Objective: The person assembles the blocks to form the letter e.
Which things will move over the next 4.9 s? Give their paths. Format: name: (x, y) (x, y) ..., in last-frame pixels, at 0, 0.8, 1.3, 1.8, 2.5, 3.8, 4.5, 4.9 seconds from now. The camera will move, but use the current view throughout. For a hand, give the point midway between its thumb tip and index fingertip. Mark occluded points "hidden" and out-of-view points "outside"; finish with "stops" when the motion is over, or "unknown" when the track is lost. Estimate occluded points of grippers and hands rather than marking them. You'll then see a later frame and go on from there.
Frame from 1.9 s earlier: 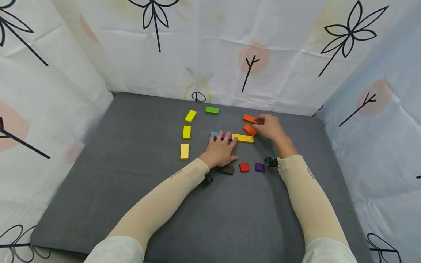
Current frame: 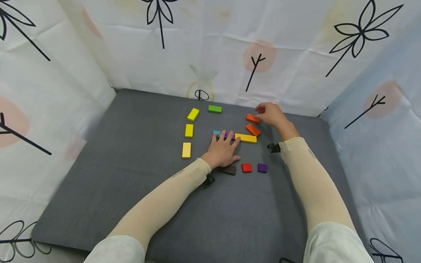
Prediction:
orange rectangular block: (253, 118) (252, 118) (252, 118) (252, 116) (251, 114) (243, 116) (241, 118) (241, 120)
right hand: (255, 113) (253, 116) (252, 117) (253, 115) (250, 115) (243, 116) (240, 117) (240, 119)

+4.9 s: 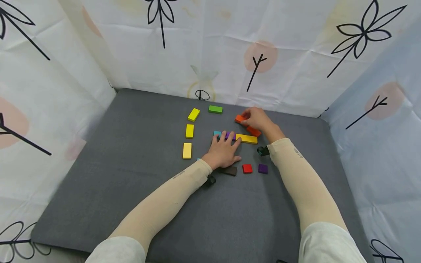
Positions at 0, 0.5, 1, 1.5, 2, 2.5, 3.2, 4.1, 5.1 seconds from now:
right hand: (241, 119) (241, 121) (241, 121) (241, 120) (243, 120) (248, 118) (254, 128) (246, 138) (235, 141)

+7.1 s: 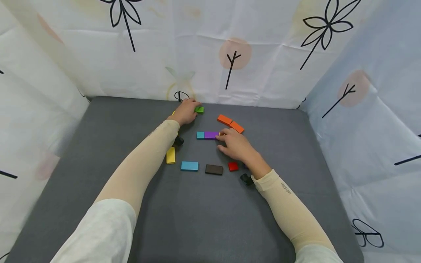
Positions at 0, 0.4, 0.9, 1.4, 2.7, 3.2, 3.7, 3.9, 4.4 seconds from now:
green rectangular block: (199, 110) (198, 110) (200, 110) (205, 110) (212, 115) stops
left hand: (198, 108) (198, 109) (199, 109) (204, 109) (212, 114) (211, 115) (212, 116) (213, 115) (211, 112)

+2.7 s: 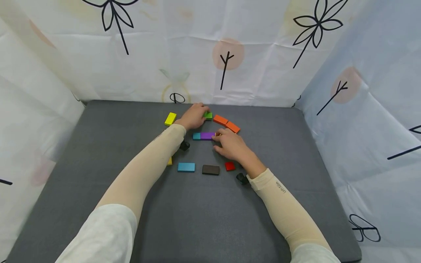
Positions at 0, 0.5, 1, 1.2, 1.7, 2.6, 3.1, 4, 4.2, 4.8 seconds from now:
left hand: (207, 115) (207, 115) (208, 116) (208, 116) (207, 113) (174, 109) (171, 115) (171, 117) (172, 117) (178, 115)

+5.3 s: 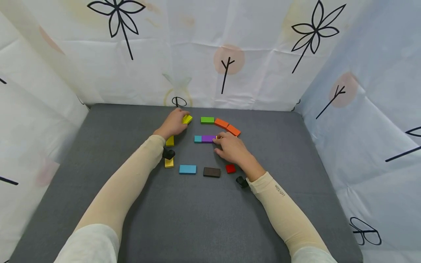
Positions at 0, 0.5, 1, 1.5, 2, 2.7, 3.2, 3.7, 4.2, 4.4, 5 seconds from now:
bright yellow rectangular block: (187, 120) (190, 120) (194, 121) stops
left hand: (186, 118) (190, 119) (193, 120) (194, 121) (195, 122) (196, 122) (197, 123) (198, 121) (195, 119) (192, 118) (175, 120)

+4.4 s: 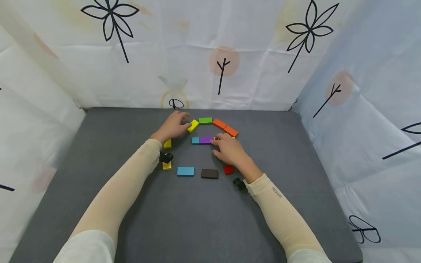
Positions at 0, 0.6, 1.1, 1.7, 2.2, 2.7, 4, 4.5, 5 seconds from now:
bright yellow rectangular block: (168, 143) (168, 143) (168, 143) (168, 143) (169, 142) (170, 139) (184, 136) (187, 137) (188, 137)
left hand: (189, 120) (171, 122) (164, 134) (165, 140) (166, 141) (168, 139) (183, 136) (185, 137) (186, 138)

